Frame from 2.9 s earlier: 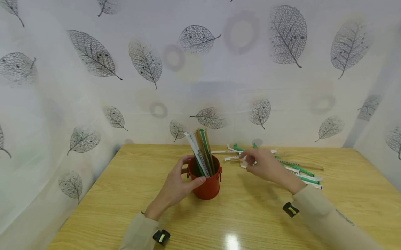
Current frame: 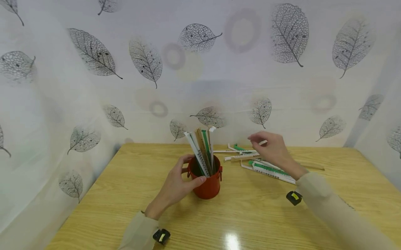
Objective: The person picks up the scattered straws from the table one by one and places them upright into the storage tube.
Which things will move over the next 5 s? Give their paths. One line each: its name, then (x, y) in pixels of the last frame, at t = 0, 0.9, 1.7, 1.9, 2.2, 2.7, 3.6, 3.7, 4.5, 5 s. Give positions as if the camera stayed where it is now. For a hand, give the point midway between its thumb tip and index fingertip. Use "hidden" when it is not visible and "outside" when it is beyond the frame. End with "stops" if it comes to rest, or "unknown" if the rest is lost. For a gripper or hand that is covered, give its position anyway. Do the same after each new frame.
brown wrapped straw: (305, 165) (306, 166) (273, 147) (263, 142) (245, 137) (217, 140) (214, 155) stops
right hand: (250, 142) (266, 157) (264, 127) (261, 119) (250, 110) (220, 121) (215, 144) (215, 144) (239, 153) (251, 168)

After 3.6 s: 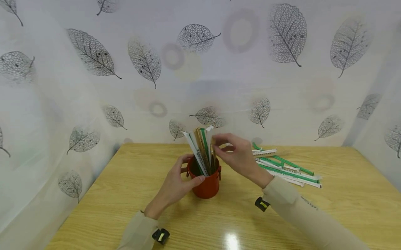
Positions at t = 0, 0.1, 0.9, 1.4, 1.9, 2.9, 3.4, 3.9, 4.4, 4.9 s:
white printed wrapped straw: (285, 178) (285, 178) (285, 178) (285, 178) (246, 167) (263, 170) (262, 163) (237, 140) (216, 147) (215, 154)
right hand: (213, 144) (214, 144) (238, 153) (250, 168) (243, 167) (248, 158) (250, 140) (243, 112) (220, 123) (215, 141)

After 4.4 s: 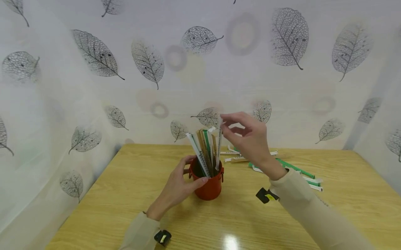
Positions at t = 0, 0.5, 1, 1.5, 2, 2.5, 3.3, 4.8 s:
white printed wrapped straw: (219, 147) (217, 155) (217, 155) (202, 155) stops
white wrapped straw: (287, 179) (287, 179) (287, 179) (287, 179) (257, 169) (256, 171) (263, 160) (219, 151)
right hand: (223, 124) (217, 142) (219, 144) (247, 159) (256, 169) (254, 169) (250, 136) (221, 135)

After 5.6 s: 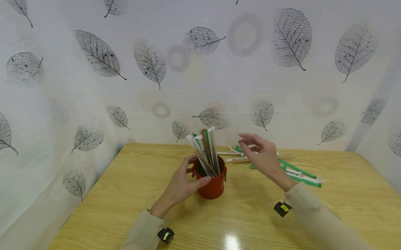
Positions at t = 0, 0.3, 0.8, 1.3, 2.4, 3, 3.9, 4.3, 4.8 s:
green wrapped straw: (298, 181) (298, 181) (258, 167) (259, 165) (247, 147) (232, 132) (220, 153) (221, 156) (219, 150)
right hand: (240, 141) (252, 157) (258, 170) (255, 163) (249, 126) (237, 110) (221, 140) (222, 146) (233, 141)

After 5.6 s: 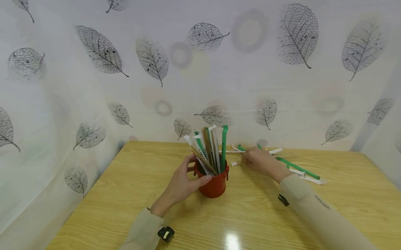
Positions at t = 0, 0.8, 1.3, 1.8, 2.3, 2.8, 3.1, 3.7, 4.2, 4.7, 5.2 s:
thin brown wrapped straw: (241, 162) (259, 158) (260, 146) (253, 145) (236, 129) (226, 145) (224, 150) stops
white paper-wrapped straw: (271, 153) (271, 153) (271, 153) (271, 153) (271, 153) (271, 153) (271, 153) (271, 153) (271, 153) (271, 162) (248, 153)
right hand: (245, 163) (255, 160) (250, 139) (251, 122) (246, 107) (229, 127) (225, 136) (225, 140) (240, 161) (242, 173) (246, 153)

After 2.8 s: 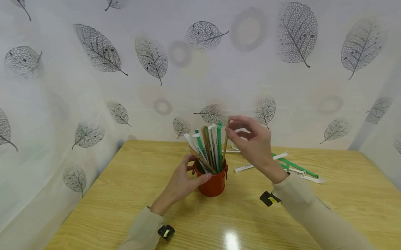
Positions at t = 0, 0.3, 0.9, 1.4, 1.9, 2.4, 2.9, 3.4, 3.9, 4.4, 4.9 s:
white paper-wrapped straw: (251, 166) (251, 166) (251, 166) (251, 166) (269, 159) (247, 151) (260, 151) (243, 131) (224, 140) (223, 154) (223, 152)
right hand: (229, 126) (225, 134) (224, 139) (239, 160) (241, 172) (245, 152) (249, 134) (249, 108) (228, 123) (223, 142) (225, 142)

